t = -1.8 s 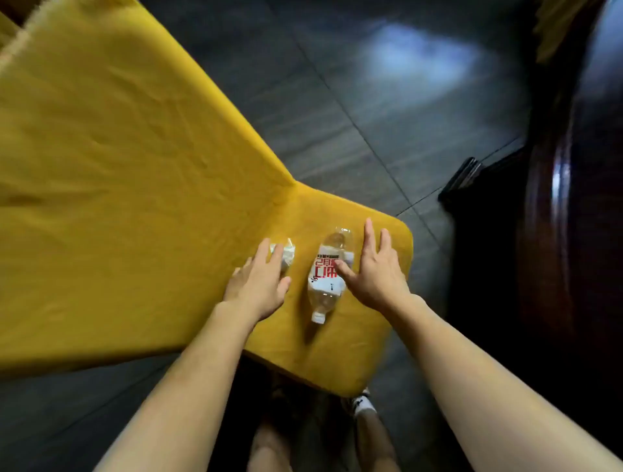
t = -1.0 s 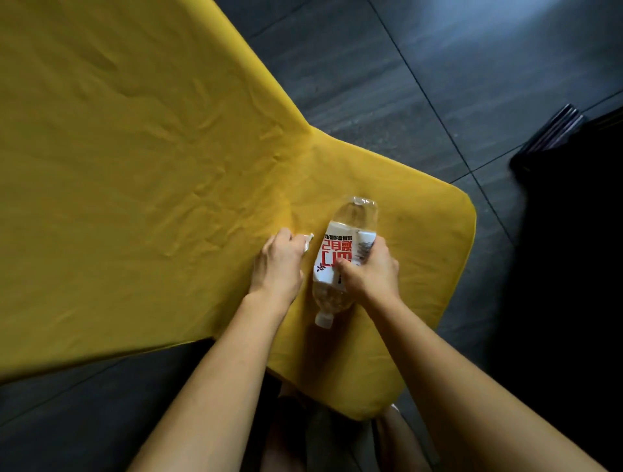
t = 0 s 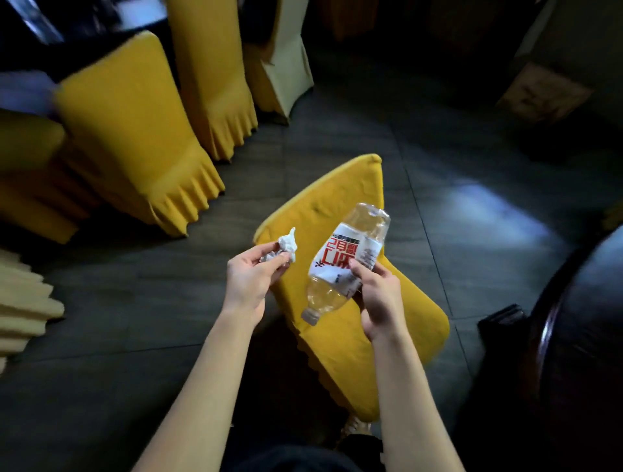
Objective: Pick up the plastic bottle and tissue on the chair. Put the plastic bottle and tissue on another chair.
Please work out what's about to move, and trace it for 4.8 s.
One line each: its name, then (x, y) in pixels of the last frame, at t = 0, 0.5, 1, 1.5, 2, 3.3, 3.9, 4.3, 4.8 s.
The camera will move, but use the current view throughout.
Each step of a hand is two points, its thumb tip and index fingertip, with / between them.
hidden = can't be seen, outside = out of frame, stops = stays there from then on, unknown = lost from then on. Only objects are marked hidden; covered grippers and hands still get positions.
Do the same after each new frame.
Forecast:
clear plastic bottle with red and white label: (347, 261) (204, 230) (189, 94) (247, 27) outside outside outside outside outside
crumpled white tissue: (282, 248) (96, 212) (89, 105) (176, 20) outside outside outside outside outside
left hand: (288, 258)/(281, 246) (93, 222)/(98, 206) (88, 110)/(92, 99) (179, 14)/(181, 17) outside outside outside outside outside
right hand: (348, 264)/(345, 255) (217, 236)/(213, 224) (202, 100)/(198, 99) (255, 35)/(252, 33) outside outside outside outside outside

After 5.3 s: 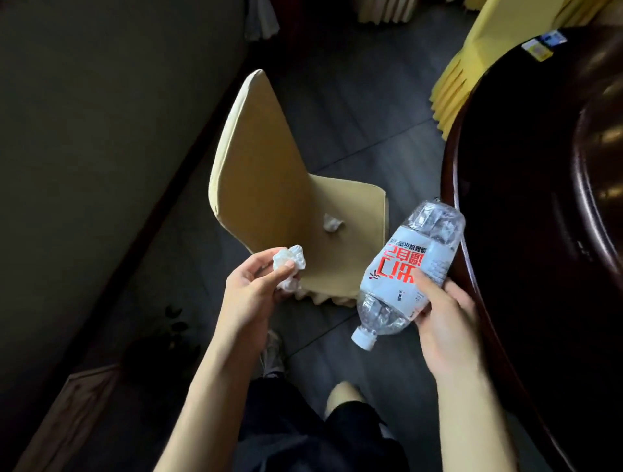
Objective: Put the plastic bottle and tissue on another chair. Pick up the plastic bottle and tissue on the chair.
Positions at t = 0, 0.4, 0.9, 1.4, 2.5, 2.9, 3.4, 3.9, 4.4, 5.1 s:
clear plastic bottle with red and white label: (410, 272) (347, 233) (331, 227) (345, 186) (60, 59) outside outside outside outside outside
crumpled white tissue: (289, 266) (304, 223) (308, 231) (311, 192) outside outside outside outside outside outside
crumpled white tissue: (333, 224) (333, 224) (332, 204) (330, 179) (25, 40) outside outside outside outside hidden
left hand: (294, 266)/(291, 254) (307, 217)/(303, 215) (310, 228)/(309, 227) (313, 192)/(312, 189) outside outside outside outside outside outside
right hand: (414, 274)/(410, 264) (347, 233)/(347, 229) (330, 228)/(329, 223) (345, 189)/(342, 186) (57, 50)/(50, 52) (1, 7)/outside outside outside outside outside

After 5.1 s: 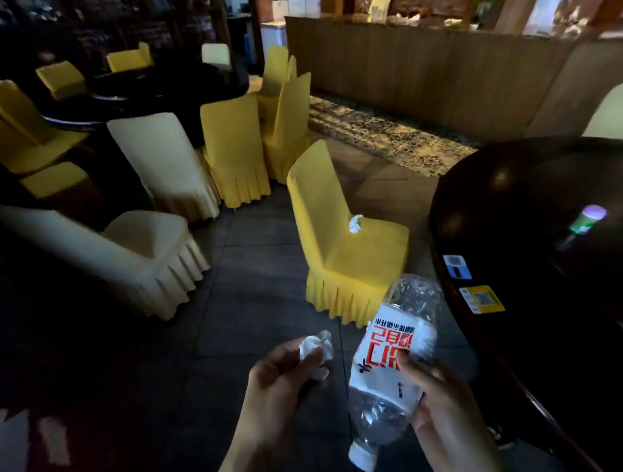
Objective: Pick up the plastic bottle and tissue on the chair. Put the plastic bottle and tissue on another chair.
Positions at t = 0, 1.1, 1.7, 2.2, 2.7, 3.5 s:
clear plastic bottle with red and white label: (394, 363) (388, 175) (388, 189) (383, 200) (382, 179) (292, 99)
crumpled white tissue: (316, 353) (353, 172) (363, 205) (358, 226) (360, 190) (259, 97)
left hand: (323, 355)/(328, 342) (355, 170)/(355, 171) (365, 201)/(362, 205) (359, 223)/(357, 226) (364, 189)/(361, 190) (260, 97)/(259, 99)
right hand: (393, 362)/(386, 355) (389, 173)/(387, 172) (389, 186)/(387, 189) (384, 198)/(382, 199) (383, 178)/(381, 179) (290, 96)/(289, 102)

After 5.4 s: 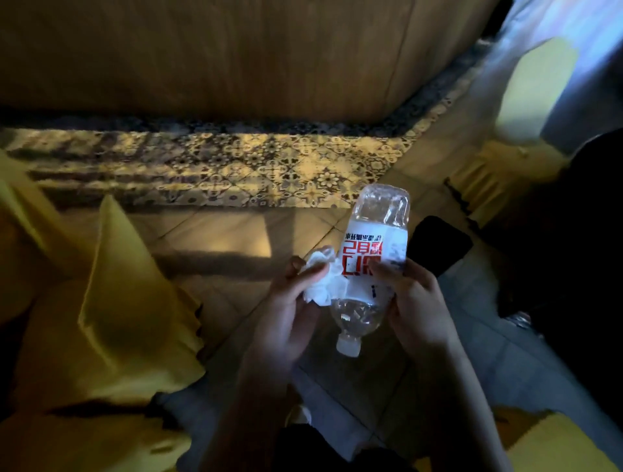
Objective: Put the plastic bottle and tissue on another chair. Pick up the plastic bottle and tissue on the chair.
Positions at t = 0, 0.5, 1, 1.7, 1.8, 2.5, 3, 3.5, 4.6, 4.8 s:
clear plastic bottle with red and white label: (369, 264) (414, 192) (446, 124) (463, 73) (472, 73) (549, 82) (553, 105) (539, 141) (546, 115) (531, 105)
crumpled white tissue: (321, 275) (384, 183) (406, 104) (436, 49) (444, 48) (524, 56) (536, 94) (531, 145) (547, 108) (534, 96)
left hand: (324, 278)/(325, 261) (390, 181)/(389, 186) (408, 101)/(402, 107) (436, 48)/(437, 54) (445, 47)/(445, 52) (525, 55)/(525, 58) (536, 92)/(536, 96) (530, 142)/(531, 146) (546, 105)/(552, 110) (531, 93)/(537, 98)
right hand: (372, 265)/(366, 256) (414, 186)/(412, 185) (450, 115)/(447, 114) (466, 64)/(466, 59) (474, 61)/(475, 58) (553, 71)/(554, 72) (559, 96)/(560, 97) (546, 134)/(545, 137) (551, 106)/(553, 107) (536, 94)/(538, 95)

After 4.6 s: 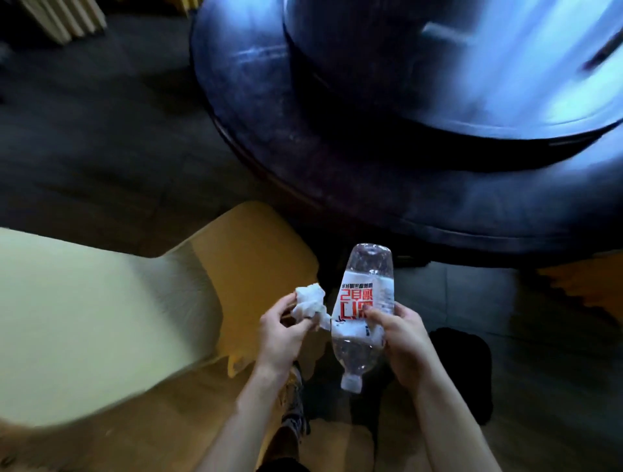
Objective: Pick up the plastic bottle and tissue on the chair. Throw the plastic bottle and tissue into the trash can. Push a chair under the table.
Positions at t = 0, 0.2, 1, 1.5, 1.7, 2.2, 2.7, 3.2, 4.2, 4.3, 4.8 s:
clear plastic bottle with red and white label: (362, 311) (446, 379) outside (552, 410) (514, 401) (475, 361) (475, 361) (475, 361) hidden hidden hidden
crumpled white tissue: (310, 305) (385, 374) (576, 411) (507, 379) (489, 380) (466, 377) (483, 379) (483, 371) hidden hidden hidden
left hand: (321, 315)/(303, 292) (399, 393)/(381, 362) (589, 431)/(573, 407) (514, 384)/(507, 375) (492, 384)/(492, 379) (476, 378)/(460, 372) (491, 380)/(482, 374) (482, 379)/(464, 367) (552, 442)/(484, 389) outside/(431, 436) outside
right hand: (364, 313)/(360, 307) (460, 393)/(453, 382) outside (560, 411)/(552, 407) (519, 394)/(514, 397) (481, 377)/(479, 380) (505, 388)/(502, 389) (546, 412)/(542, 408) outside/(618, 345) (592, 451)/(586, 368) outside

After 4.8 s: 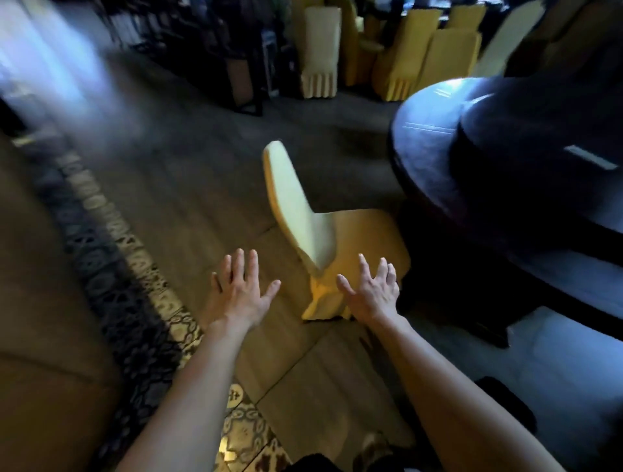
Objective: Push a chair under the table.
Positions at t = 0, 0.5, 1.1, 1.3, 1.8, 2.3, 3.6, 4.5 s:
chair with pale yellow cover: (326, 243) (326, 243) (326, 243) (326, 243) (326, 243) (319, 227) (335, 200) (396, 174)
left hand: (276, 278)/(251, 249) (198, 232)/(168, 215) (239, 169)/(222, 158) (258, 156)/(251, 144) (286, 137)/(299, 144) (284, 136)/(297, 151) (320, 142)/(329, 153) (404, 137)/(408, 149)
right hand: (340, 275)/(363, 254) (245, 208)/(261, 184) (256, 173)/(271, 154) (261, 149)/(278, 144) (275, 143)/(295, 154) (274, 152)/(291, 170) (312, 149)/(334, 168) (403, 147)/(422, 163)

